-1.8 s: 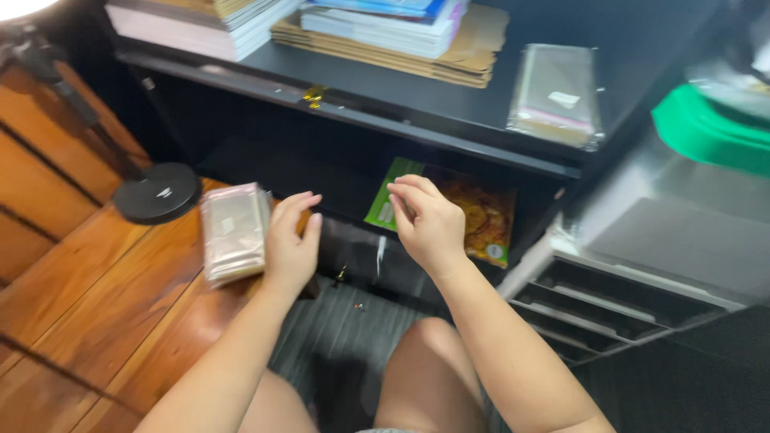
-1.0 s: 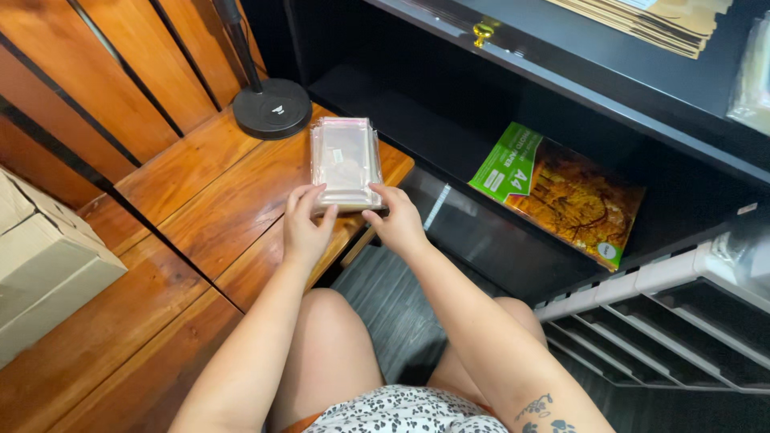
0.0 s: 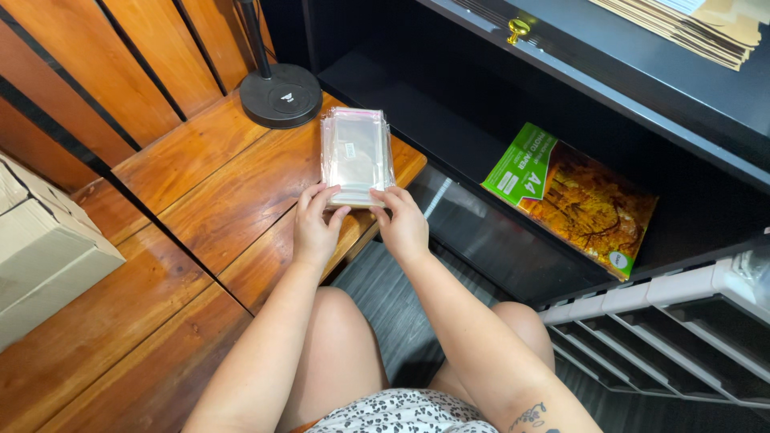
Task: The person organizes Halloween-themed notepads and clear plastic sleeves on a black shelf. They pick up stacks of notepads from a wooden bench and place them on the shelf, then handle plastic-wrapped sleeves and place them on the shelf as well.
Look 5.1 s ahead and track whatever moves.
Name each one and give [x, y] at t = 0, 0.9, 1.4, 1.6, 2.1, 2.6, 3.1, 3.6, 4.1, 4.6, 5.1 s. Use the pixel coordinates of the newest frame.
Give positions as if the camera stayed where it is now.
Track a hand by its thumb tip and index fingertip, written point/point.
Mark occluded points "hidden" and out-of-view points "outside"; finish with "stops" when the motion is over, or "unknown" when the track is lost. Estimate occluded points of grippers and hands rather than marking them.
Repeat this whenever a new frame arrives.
pack of clear plastic sleeves: [356, 152] [355, 154] [354, 158] [355, 161] [355, 165] [354, 163] [366, 119] [591, 19] outside outside outside
left hand: [349, 207]/[338, 187] [348, 210]/[336, 193] [348, 206]/[340, 192] [348, 199]/[339, 190] [342, 203]/[324, 189] [346, 206]/[330, 186] [364, 191]/[341, 158] [576, 130]/[561, 74] outside outside outside
right hand: [369, 206]/[371, 192] [369, 207]/[372, 200] [373, 204]/[374, 197] [378, 197]/[376, 195] [378, 204]/[391, 195] [382, 202]/[390, 189] [407, 181]/[415, 159] [643, 133]/[664, 102] outside outside outside

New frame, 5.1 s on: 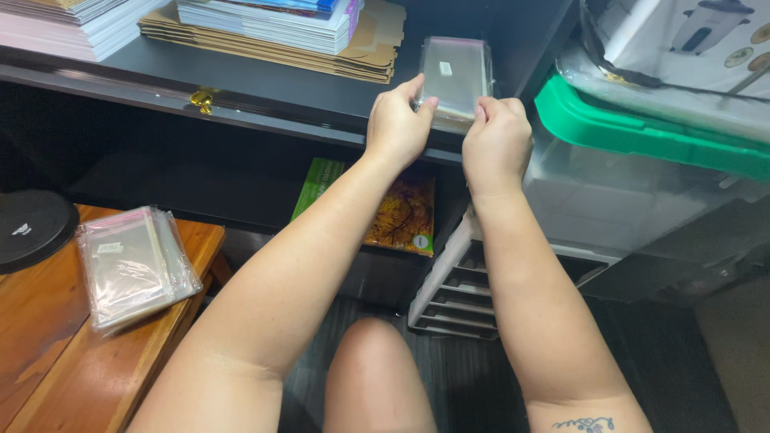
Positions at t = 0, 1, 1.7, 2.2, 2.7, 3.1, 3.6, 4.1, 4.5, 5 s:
pack of clear plastic sleeves: [125, 263] [125, 263] [125, 263] [125, 263] [125, 263] [116, 265] [108, 269] [103, 275] stops
left hand: [432, 99]/[421, 75] [432, 105]/[422, 89] [371, 180]/[369, 166] [176, 275]/[178, 272] [73, 323]/[68, 321] [98, 318]/[87, 316] [90, 322]/[85, 319] [85, 327]/[79, 324] [87, 330]/[73, 317] [93, 329]/[79, 316]
right hand: [482, 112]/[477, 104] [466, 133]/[482, 108] [391, 161]/[399, 132] [262, 245]/[257, 239] [200, 271]/[201, 262] [160, 296]/[178, 282] [153, 299]/[170, 280] [149, 304]/[164, 288] stops

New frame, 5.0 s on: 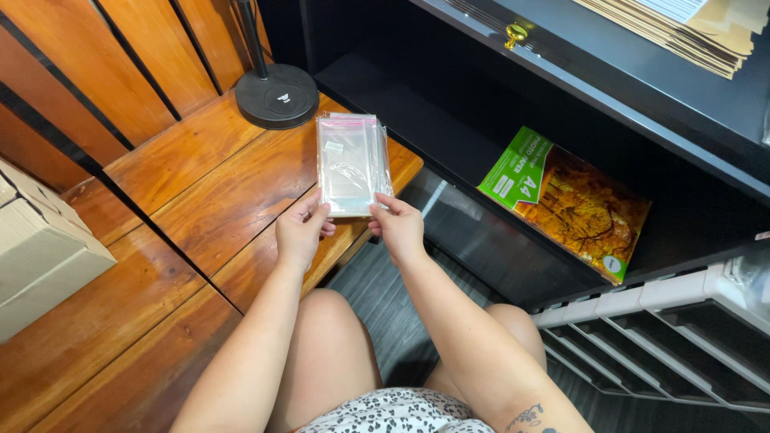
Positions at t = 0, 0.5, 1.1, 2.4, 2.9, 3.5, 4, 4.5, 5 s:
pack of clear plastic sleeves: [346, 166] [346, 166] [347, 168] [427, 146] outside outside outside outside outside
left hand: [327, 205]/[318, 189] [326, 206]/[317, 189] [327, 208]/[317, 191] [424, 173]/[400, 131] outside outside outside outside outside
right hand: [372, 206]/[378, 195] [368, 207]/[376, 195] [369, 208]/[377, 195] [501, 192]/[507, 160] outside outside outside outside outside

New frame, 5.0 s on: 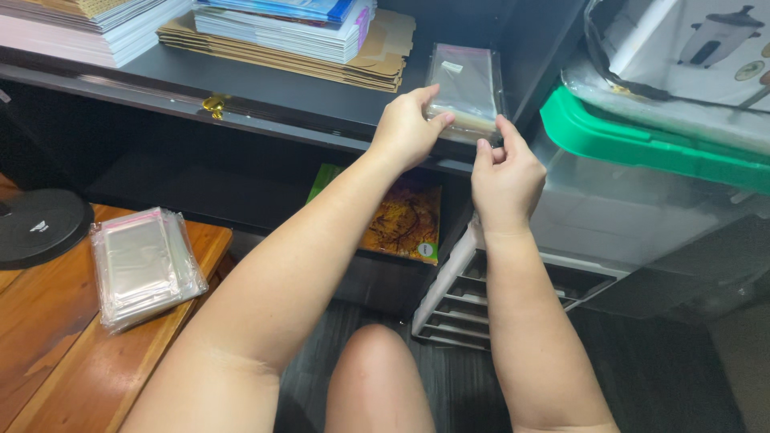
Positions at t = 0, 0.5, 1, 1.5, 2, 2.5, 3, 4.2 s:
left hand: [450, 111]/[434, 86] [381, 177]/[368, 137] [166, 282]/[155, 263] [119, 315]/[106, 299] [141, 317]/[121, 296] [144, 319]/[126, 298] [143, 323]/[123, 302] [121, 311]/[99, 300]
right hand: [486, 144]/[499, 120] [423, 173]/[433, 151] [281, 227]/[274, 220] [180, 295]/[172, 274] [151, 310]/[156, 280] [161, 311]/[158, 282] [167, 311]/[161, 283] [150, 309]/[156, 284]

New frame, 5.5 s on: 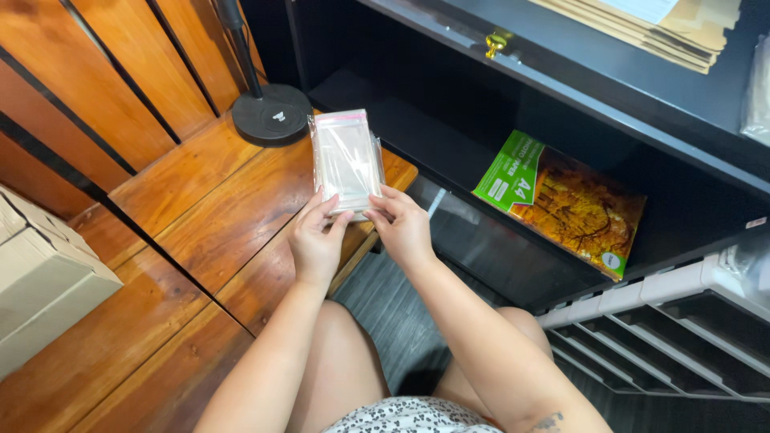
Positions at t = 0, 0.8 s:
pack of clear plastic sleeves: [345, 160] [612, 48]
left hand: [350, 214]/[332, 194] [578, 157]/[574, 120]
right hand: [366, 212]/[371, 195] [608, 162]/[633, 141]

